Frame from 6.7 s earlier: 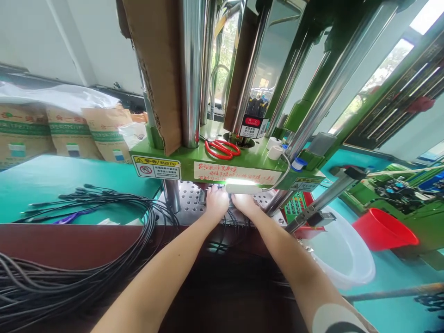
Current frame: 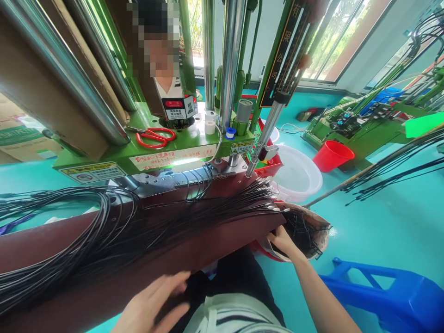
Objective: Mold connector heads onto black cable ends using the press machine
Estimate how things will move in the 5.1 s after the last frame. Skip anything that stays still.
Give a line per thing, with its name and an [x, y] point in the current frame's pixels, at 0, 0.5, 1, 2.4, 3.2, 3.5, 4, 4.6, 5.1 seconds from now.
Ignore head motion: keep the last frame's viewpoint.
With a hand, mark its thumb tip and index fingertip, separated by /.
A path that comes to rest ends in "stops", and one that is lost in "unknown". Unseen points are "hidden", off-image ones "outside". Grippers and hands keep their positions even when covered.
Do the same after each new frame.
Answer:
bunch of black cables: hidden hidden hidden [263, 191] [270, 189] [272, 194] [246, 240] [221, 225] [221, 227]
left hand: [190, 288]/[195, 263] [224, 211]/[220, 206] [221, 193]/[215, 197] [263, 183]/[260, 190] [272, 179]/[268, 189] [281, 189]/[278, 197] [256, 230]/[257, 239] [230, 212]/[230, 218] [229, 214]/[230, 221]
right hand: [266, 231]/[264, 217] [269, 232]/[264, 219] [272, 233]/[264, 222] [276, 178]/[278, 178] [288, 174]/[281, 175] [287, 176]/[278, 173] [248, 208]/[233, 205] [230, 183]/[222, 175] [248, 208]/[243, 208]

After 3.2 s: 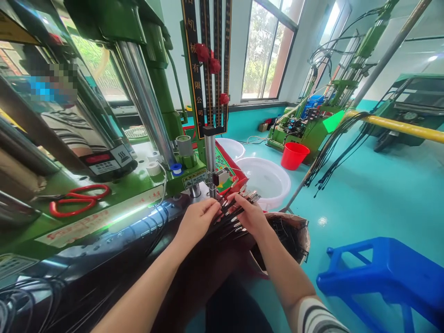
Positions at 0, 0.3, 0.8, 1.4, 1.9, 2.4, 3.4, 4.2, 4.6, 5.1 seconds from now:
bunch of black cables: [223, 215] [226, 219] [211, 282] [181, 276] [182, 278] [203, 272] [199, 269] [192, 288] [196, 286] [197, 293]
metal connector jig bar: hidden hidden hidden hidden [193, 233] [205, 228] [203, 234] [203, 233] [200, 235] [200, 236]
left hand: [222, 204]/[222, 215] [232, 212]/[235, 220] [218, 266]/[224, 275] [188, 254]/[193, 261] [188, 257]/[193, 265] [216, 255]/[217, 255] [213, 253]/[210, 264] [193, 247]/[192, 255] [206, 249]/[205, 260] [195, 248]/[199, 257]
right hand: [236, 194]/[231, 196] [235, 197]/[227, 196] [203, 244]/[189, 246] [192, 218]/[181, 211] [214, 239]/[210, 241] [219, 236]/[210, 235] [217, 243]/[209, 235] [217, 244]/[210, 235] [216, 245]/[208, 237] [214, 249]/[208, 239]

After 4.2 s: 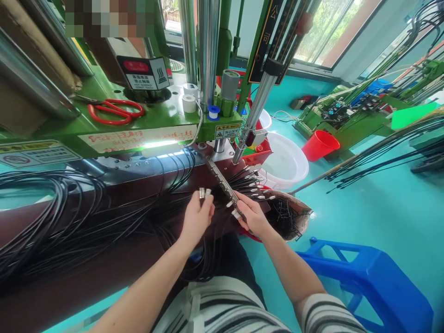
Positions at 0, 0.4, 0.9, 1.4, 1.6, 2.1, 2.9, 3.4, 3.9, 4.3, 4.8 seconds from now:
bunch of black cables: [208, 227] [212, 227] [213, 232] [213, 240] [212, 242] [209, 244] [209, 242] [210, 243] [205, 247] [209, 222] [202, 206]
metal connector jig bar: [225, 187] [222, 188] [221, 189] [218, 192] [215, 194] [215, 194] [215, 195] [213, 198] [212, 200] [207, 183] [189, 183]
left hand: [214, 196]/[211, 201] [226, 201]/[222, 210] [217, 197]/[217, 206] [214, 198]/[208, 206] [213, 200]/[207, 207] [206, 196]/[202, 214] [186, 192]/[188, 206] [196, 195]/[189, 216] [199, 201]/[198, 211] [176, 208]/[181, 198] [143, 186]/[148, 186]
right hand: [237, 201]/[229, 191] [236, 202]/[228, 192] [234, 204]/[227, 194] [234, 205]/[225, 196] [231, 208]/[223, 198] [234, 208]/[224, 198] [234, 209]/[224, 200] [232, 211]/[223, 203] [234, 214]/[224, 204] [229, 186]/[223, 183] [208, 174]/[200, 174]

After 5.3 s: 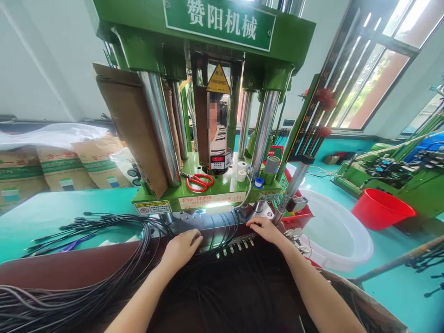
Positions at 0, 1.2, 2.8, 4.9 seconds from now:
left hand: [200, 238]/[200, 241] [200, 238]/[200, 241] [200, 236]/[200, 239] [230, 219]/[235, 222]
right hand: [252, 225]/[247, 227] [252, 225]/[246, 227] [220, 195]/[218, 196] unknown

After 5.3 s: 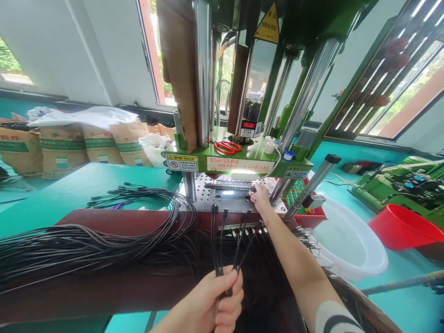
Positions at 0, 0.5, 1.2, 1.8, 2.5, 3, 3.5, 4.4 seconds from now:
bunch of black cables: [226, 273] [106, 181] hidden hidden hidden hidden hidden hidden
bunch of black cables: [255, 254] [255, 254] [250, 263] [268, 241] [246, 199] [246, 203] [243, 207] [240, 207]
metal connector jig bar: [229, 187] [231, 205] [241, 211] hidden hidden hidden hidden hidden
metal connector jig bar: [246, 227] [246, 227] [242, 228] [250, 204] hidden hidden [236, 187] hidden
left hand: [235, 271]/[233, 289] [114, 171]/[116, 176] [205, 219]/[201, 222] [272, 255]/[267, 248] [251, 200]/[253, 198] [247, 193]/[248, 192] [224, 187]/[221, 183] [227, 186]/[227, 185]
right hand: [254, 184]/[254, 186] [258, 203]/[257, 201] [273, 228]/[262, 223] [280, 207]/[271, 204] unknown

